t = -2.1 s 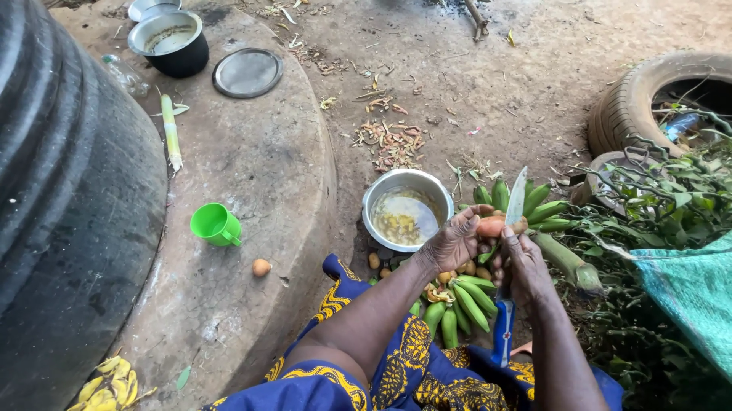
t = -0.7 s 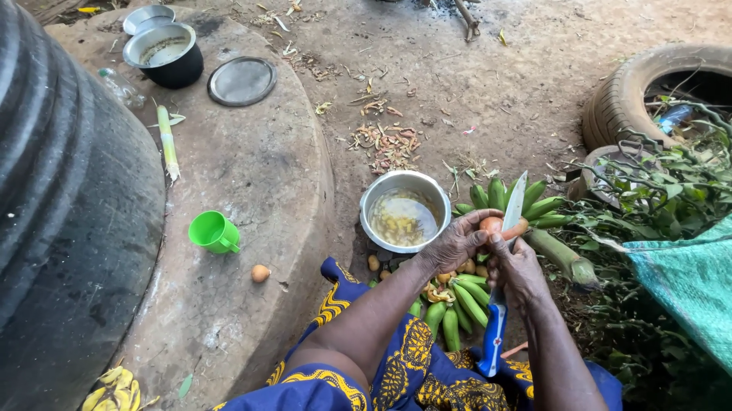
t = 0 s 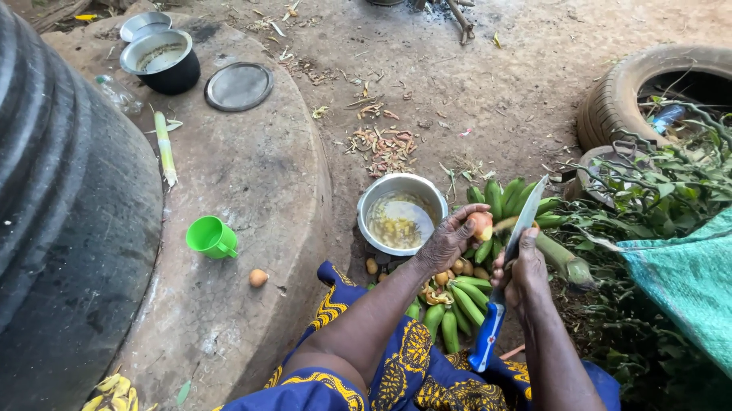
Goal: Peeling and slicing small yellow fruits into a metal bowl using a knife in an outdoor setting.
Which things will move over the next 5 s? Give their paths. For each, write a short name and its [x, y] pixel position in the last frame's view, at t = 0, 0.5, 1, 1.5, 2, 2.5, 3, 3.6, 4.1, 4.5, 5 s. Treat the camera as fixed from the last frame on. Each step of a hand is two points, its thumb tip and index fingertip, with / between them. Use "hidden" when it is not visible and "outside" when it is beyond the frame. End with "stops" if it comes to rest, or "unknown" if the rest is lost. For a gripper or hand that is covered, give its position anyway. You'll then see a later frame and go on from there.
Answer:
large knife with blue handle: [520, 226] [513, 229] [507, 224] [514, 223] [502, 218] [508, 221] [503, 217] [509, 220] stops
left hand: [475, 218]/[486, 205] [485, 230]/[491, 210] [488, 234]/[490, 207] [488, 231]/[495, 211] [469, 213]/[494, 206] [477, 230]/[494, 214] [475, 223]/[492, 214] [483, 235]/[489, 204] [484, 228]/[490, 212] [487, 232]/[485, 212] [480, 224]/[495, 214]
right hand: [540, 230]/[510, 251] [487, 238]/[500, 243] [496, 233]/[493, 247] [494, 231]/[496, 241] [497, 229]/[490, 251] [492, 234]/[489, 247] [501, 228]/[491, 246] [492, 234]/[495, 243] [496, 235]/[493, 245] [496, 231]/[492, 239] [491, 231]/[492, 241]

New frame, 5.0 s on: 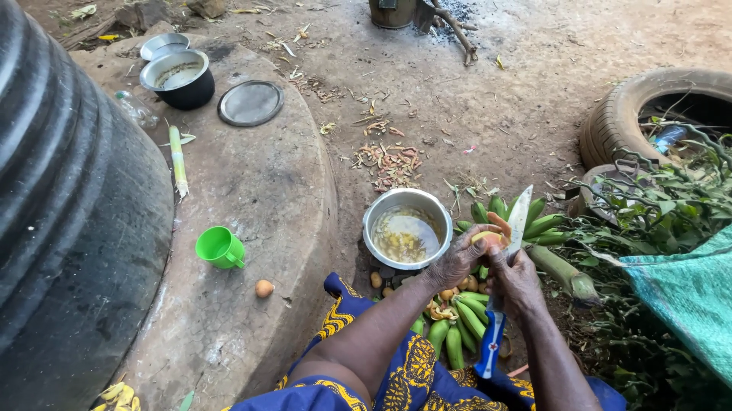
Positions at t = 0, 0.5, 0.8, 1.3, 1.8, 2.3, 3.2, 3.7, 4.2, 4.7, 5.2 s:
large knife with blue handle: [515, 233] [496, 225] [501, 231] [516, 241] [489, 230] [524, 235] [467, 238] [497, 242] [508, 240] [504, 235] [513, 235]
reddish-skinned oval potato: [488, 240] [484, 239] [487, 238] [494, 247] [483, 245] [480, 239] [461, 245] [453, 232] [488, 242] [490, 240] [492, 237]
left hand: [485, 236]/[500, 227] [494, 241]/[500, 230] [484, 224]/[508, 223] [488, 240]/[505, 236] [490, 240]/[502, 227] [462, 213]/[485, 223] [462, 212]/[472, 228] [435, 199]/[459, 219] [483, 231]/[495, 229] [485, 232]/[495, 232] [488, 234]/[498, 227]
right hand: [496, 244]/[496, 254] [492, 246]/[484, 270] [510, 239]/[492, 271] [492, 251]/[501, 259] [489, 245]/[475, 279] [521, 241]/[510, 253] [465, 256]/[473, 271] [508, 248]/[481, 267] [477, 254]/[495, 261] [489, 245]/[499, 267] [492, 243]/[494, 263]

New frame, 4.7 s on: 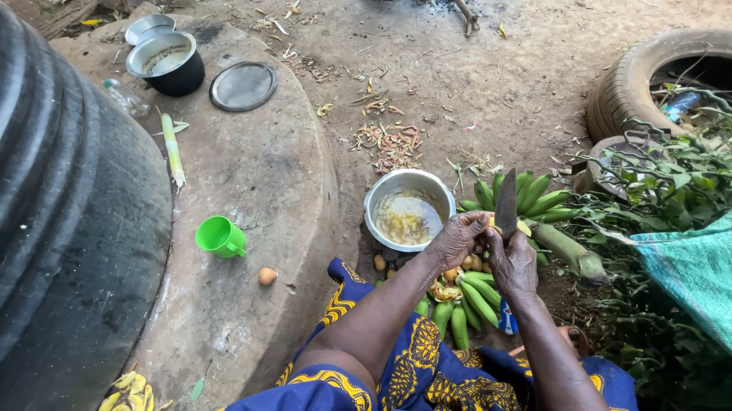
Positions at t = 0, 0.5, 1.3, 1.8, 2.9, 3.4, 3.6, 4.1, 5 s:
left hand: [486, 215]/[496, 214] [489, 217]/[499, 209] [484, 230]/[504, 211] [485, 231]/[502, 208] [465, 200]/[491, 202] [465, 204]/[489, 206] [465, 202]/[487, 203] [471, 206]/[498, 204] [471, 209]/[500, 202]
right hand: [490, 228]/[501, 250] [493, 226]/[496, 246] [505, 229]/[500, 240] [492, 230]/[490, 264] [479, 234]/[497, 237] [479, 231]/[499, 239] [484, 229]/[496, 243] [489, 228]/[499, 234] [495, 226]/[491, 241]

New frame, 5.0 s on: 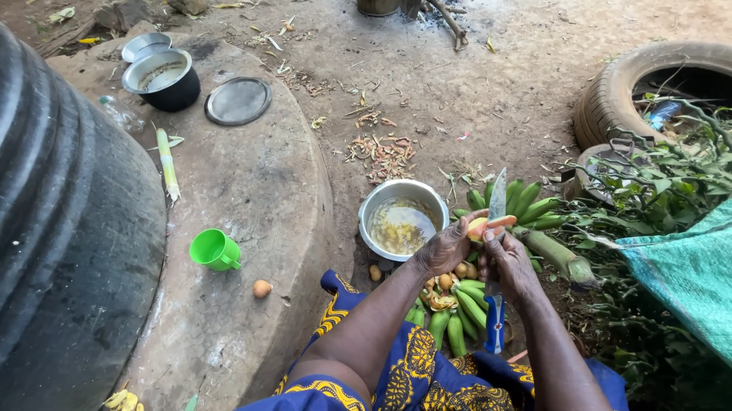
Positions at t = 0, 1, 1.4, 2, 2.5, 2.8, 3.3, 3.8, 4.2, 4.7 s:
large knife with blue handle: [496, 215] [488, 220] [499, 223] [491, 219] [482, 222] [496, 222] [476, 219] [473, 221] [458, 232] [454, 234]
reddish-skinned oval potato: [477, 227] [474, 224] [474, 228] [475, 226] [467, 227] [471, 228] [469, 228] [442, 211] stops
left hand: [463, 215]/[492, 208] [463, 210]/[479, 207] [459, 210]/[488, 216] [468, 223]/[484, 218] [452, 208]/[478, 210] [450, 208]/[486, 217] [461, 211]/[490, 216] [426, 193]/[443, 196] [437, 196]/[446, 203] [424, 192]/[450, 204]
right hand: [488, 231]/[485, 246] [503, 223]/[481, 252] [472, 236]/[481, 242] [473, 233]/[475, 252] [496, 226]/[475, 256] [478, 230]/[480, 233] [471, 230]/[468, 258] [472, 264]/[486, 224] [468, 269]/[466, 248] [461, 271]/[461, 256]

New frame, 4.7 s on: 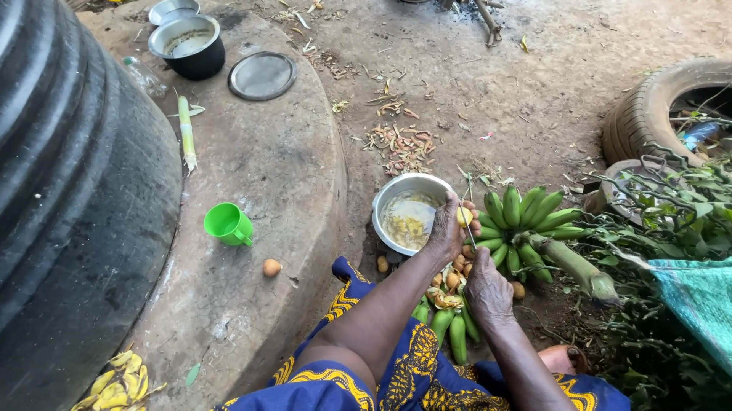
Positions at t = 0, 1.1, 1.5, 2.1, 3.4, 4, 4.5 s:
large knife with blue handle: [471, 235] [489, 230] [508, 227] [488, 235] [478, 234] [473, 233] [484, 232]
reddish-skinned oval potato: [463, 216] [472, 230] [485, 233] [470, 230] [468, 227] [470, 237] [474, 239]
left hand: [445, 190]/[470, 205] [457, 203]/[476, 211] [471, 211]/[478, 198] [460, 200]/[478, 198] [465, 202]/[479, 196] [473, 211]/[480, 201] [479, 215]/[487, 217]
right hand: [475, 274]/[476, 258] [476, 255]/[492, 250] [489, 249]/[504, 240] [487, 259]/[491, 263] [475, 264]/[485, 259] [468, 268]/[477, 253] [480, 256]/[488, 258]

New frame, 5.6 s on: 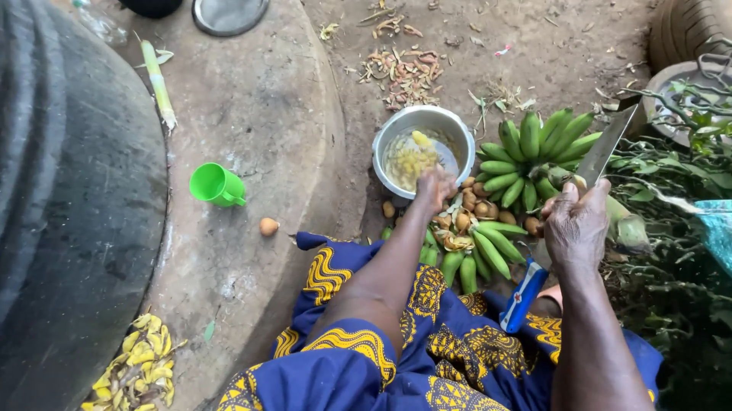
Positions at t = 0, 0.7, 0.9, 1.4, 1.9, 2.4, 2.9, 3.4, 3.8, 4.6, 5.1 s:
large knife with blue handle: [592, 164] [559, 163] [558, 154] [556, 161] [522, 198] [520, 188] [500, 185] [523, 186] [508, 182] [512, 183] [526, 186]
small orange-brown potato: hidden hidden hidden [495, 167] [496, 206] [496, 197] [496, 200] [499, 192] stops
left hand: [440, 169]/[441, 166] [460, 225]/[462, 213] [469, 227]/[460, 202] [495, 156]/[500, 151] [489, 191]/[506, 188] [487, 186]/[505, 180] [485, 179]/[497, 182] [490, 190]/[505, 175] [489, 183]/[500, 176] [491, 190]/[502, 172] [490, 186]/[506, 171]
right hand: [571, 186]/[576, 188] [545, 184]/[547, 187] [545, 173]/[556, 176] [554, 169]/[544, 175] [482, 221]/[504, 214] [482, 212]/[504, 210] [483, 201]/[503, 210] [492, 205]/[504, 216] [499, 199]/[500, 211] [494, 204]/[499, 234] [496, 208]/[507, 222]

